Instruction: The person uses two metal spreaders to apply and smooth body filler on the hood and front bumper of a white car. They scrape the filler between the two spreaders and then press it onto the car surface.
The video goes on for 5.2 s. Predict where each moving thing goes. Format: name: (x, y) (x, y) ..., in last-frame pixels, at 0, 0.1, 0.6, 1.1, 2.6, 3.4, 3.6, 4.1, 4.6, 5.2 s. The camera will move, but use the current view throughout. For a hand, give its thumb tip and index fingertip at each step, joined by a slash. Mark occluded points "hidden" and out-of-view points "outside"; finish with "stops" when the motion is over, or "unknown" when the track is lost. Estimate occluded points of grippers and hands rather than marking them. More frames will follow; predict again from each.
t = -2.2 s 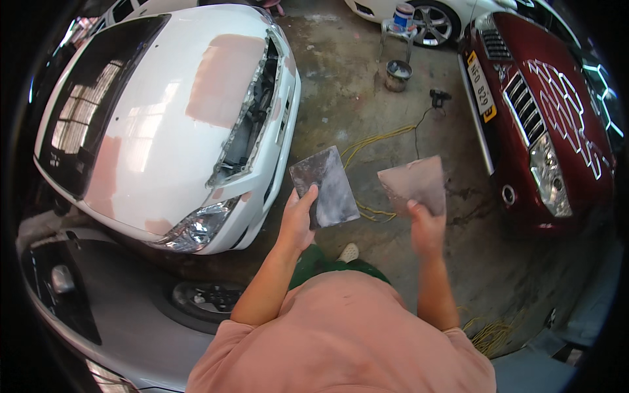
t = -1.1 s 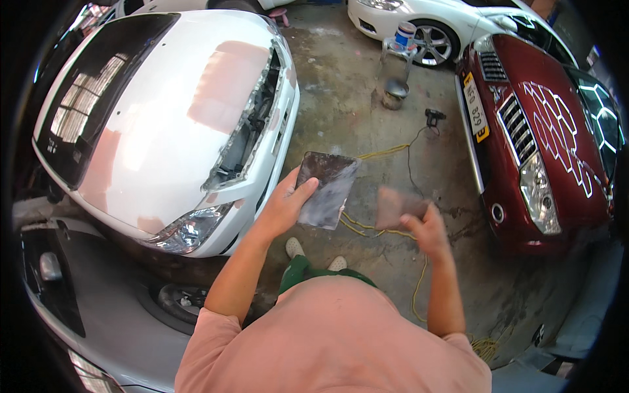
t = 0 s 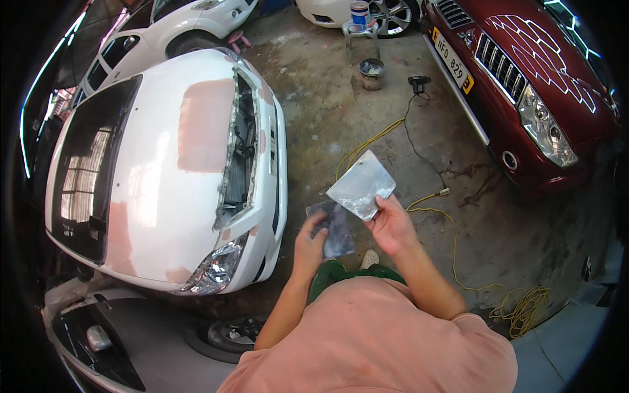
dark mottled metal spreader: (332, 229) (343, 231) (343, 174) (412, 176) (331, 221) (310, 250) (306, 226) (279, 285) (318, 347) (372, 332)
light silver metal spreader: (362, 185) (353, 188) (306, 182) (304, 196) (314, 203) (303, 216) (295, 242) (277, 295) (293, 316) (324, 340)
left hand: (327, 230)/(318, 210) (341, 233)/(335, 215) (317, 200)/(326, 192) (322, 218)/(312, 193) (332, 236)/(328, 217) (321, 252)/(318, 232) (311, 257)/(305, 240) (300, 302)/(285, 286) (327, 329)/(316, 318) (317, 355)/(320, 334)
right hand: (380, 197)/(374, 185) (369, 201)/(364, 189) (342, 224)/(331, 225) (424, 183)/(421, 176) (350, 232)/(335, 215) (333, 245)/(316, 230) (322, 242)/(307, 227) (300, 290)/(276, 287) (327, 340)/(312, 342) (377, 333)/(365, 333)

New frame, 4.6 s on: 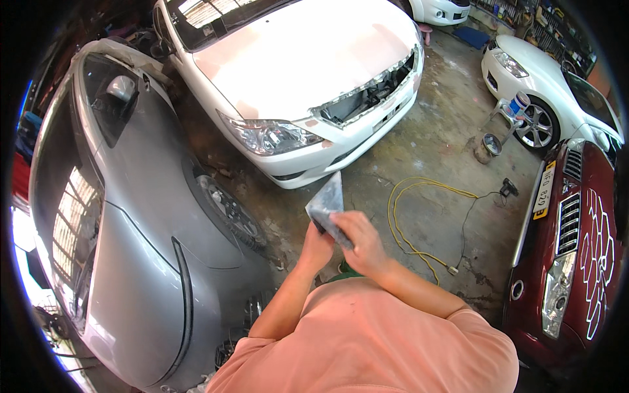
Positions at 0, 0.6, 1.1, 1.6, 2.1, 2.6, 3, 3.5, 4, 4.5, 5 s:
dark mottled metal spreader: (332, 228) (390, 248) (389, 258) (380, 257) (424, 240) (411, 238) (414, 216) (394, 233) (405, 252) (386, 224) (476, 219)
light silver metal spreader: (326, 198) (334, 233) (362, 241) (364, 252) (359, 256) (365, 249) (363, 253) (376, 260) (342, 242) (342, 252) (325, 262)
left hand: (336, 233)/(337, 217) (318, 237)/(331, 229) (362, 243)/(347, 222) (373, 272)/(378, 258) (345, 255)/(359, 248) (350, 270)/(360, 247) (352, 277)/(362, 252) (377, 269)/(378, 253) (327, 252)/(341, 238) (322, 264)/(336, 250) (311, 277)/(314, 261)
right hand: (343, 230)/(337, 217) (389, 255)/(389, 241) (391, 265)/(389, 246) (386, 276)/(380, 260) (422, 251)/(422, 236) (418, 253)/(415, 236) (415, 216)/(416, 206) (400, 223)/(399, 213) (414, 261)/(414, 245) (400, 232)/(398, 226) (472, 227)/(475, 224)

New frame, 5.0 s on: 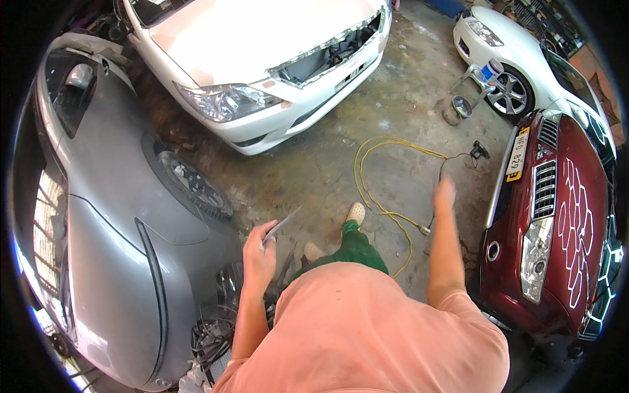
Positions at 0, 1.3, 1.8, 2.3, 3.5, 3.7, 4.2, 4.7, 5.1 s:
dark mottled metal spreader: (441, 172) (427, 139) (443, 113) (421, 133) (431, 121) (431, 112) (425, 112) (426, 109) (422, 125)
light silver metal spreader: (281, 225) (458, 148) (448, 131) (439, 136) (449, 119) (432, 129) (424, 132) (426, 133) (440, 122)
left hand: (268, 243)/(269, 225) (416, 158)/(423, 137) (435, 143)/(446, 121) (426, 154)/(426, 118) (432, 131)/(436, 102) (424, 134)/(428, 107) (420, 132)/(420, 103) (420, 141)/(430, 105) (418, 145)/(432, 110)
right hand: (438, 180)/(440, 177) (464, 156)/(456, 144) (442, 152)/(451, 128) (436, 144)/(437, 125) (442, 136)/(448, 118) (436, 141)/(441, 121) (431, 141)/(436, 120) (431, 140)/(437, 120) (436, 126)/(441, 116)

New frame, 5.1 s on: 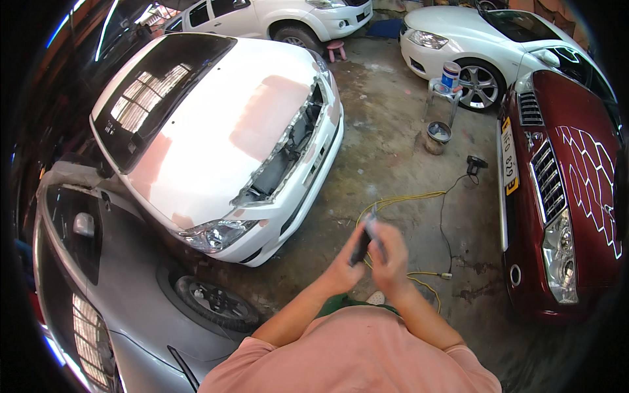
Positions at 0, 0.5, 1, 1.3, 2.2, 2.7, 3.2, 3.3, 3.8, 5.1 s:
dark mottled metal spreader: (361, 244) (370, 239) (381, 227) (379, 225) (389, 227) (380, 223) (327, 205) (325, 200) hidden (367, 256)
light silver metal spreader: (375, 237) (386, 234) (399, 240) (399, 240) (410, 230) (401, 225) (383, 235) (374, 245) (368, 253) (408, 218)
left hand: (362, 265)/(368, 221) (370, 281)/(372, 221) (387, 235)/(377, 201) (389, 234)/(378, 202) (391, 232)/(383, 202) (382, 229)/(374, 199) (312, 205)/(331, 193) (309, 201)/(329, 187) (344, 225)/(343, 201) (361, 271)/(369, 249)
right hand: (372, 244)/(375, 229) (386, 239)/(381, 223) (396, 235)/(387, 225) (393, 240)/(386, 230) (401, 234)/(393, 222) (391, 229)/(382, 219) (381, 243)/(385, 224) (370, 253)/(374, 233) (374, 275)/(374, 245) (407, 226)/(406, 213)

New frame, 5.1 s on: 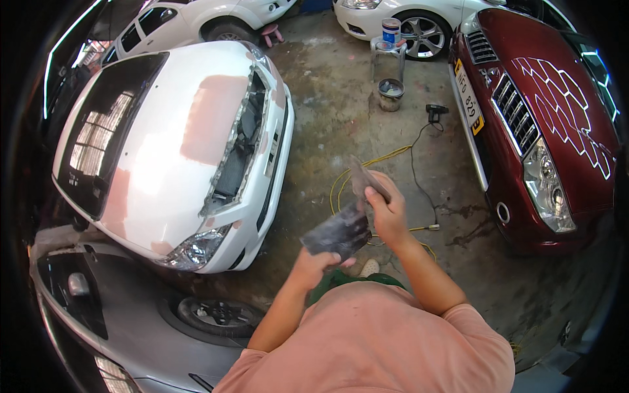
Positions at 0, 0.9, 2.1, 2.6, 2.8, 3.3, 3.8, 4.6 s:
dark mottled metal spreader: (336, 234) (326, 211) (338, 214) (323, 237) (320, 245) (298, 272) (311, 304) (383, 272)
light silver metal spreader: (368, 184) (343, 246) (374, 250) (362, 235) (337, 248) (359, 207) (397, 263) (322, 300)
left hand: (333, 251)/(337, 226) (313, 245)/(326, 215) (338, 225)/(336, 215) (309, 247)/(319, 235) (311, 256)/(318, 245) (289, 291)/(292, 275) (313, 314)/(304, 297) (324, 318)/(324, 299)
right hand: (369, 193)/(364, 179) (366, 254)/(352, 237) (375, 235)/(378, 218) (374, 246)/(366, 238) (360, 256)/(349, 250) (369, 203)/(364, 196) (406, 261)/(405, 257) (378, 278)/(370, 265)

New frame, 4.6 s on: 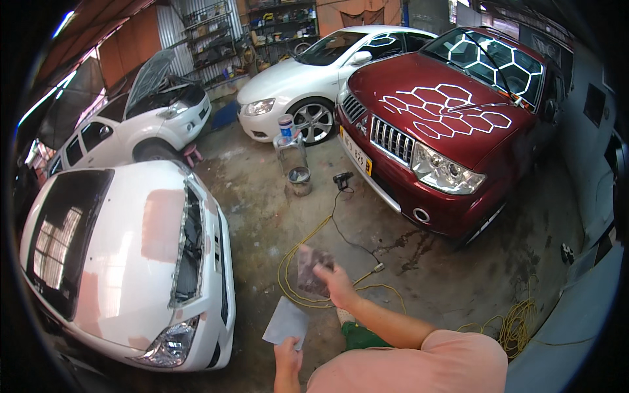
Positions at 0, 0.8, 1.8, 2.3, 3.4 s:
dark mottled metal spreader: (314, 270) (275, 348) (300, 328) (291, 315) (298, 326)
light silver metal spreader: (287, 323) (271, 313) (293, 331) (297, 331) (279, 340)
left hand: (295, 338)/(289, 323) (285, 326)/(264, 309) (297, 335)/(272, 324) (314, 340)/(287, 317) (288, 354)/(277, 336)
right hand: (313, 275)/(303, 270) (288, 341)/(270, 332) (301, 329)/(286, 318) (307, 328)/(292, 319) (319, 330)/(298, 324)

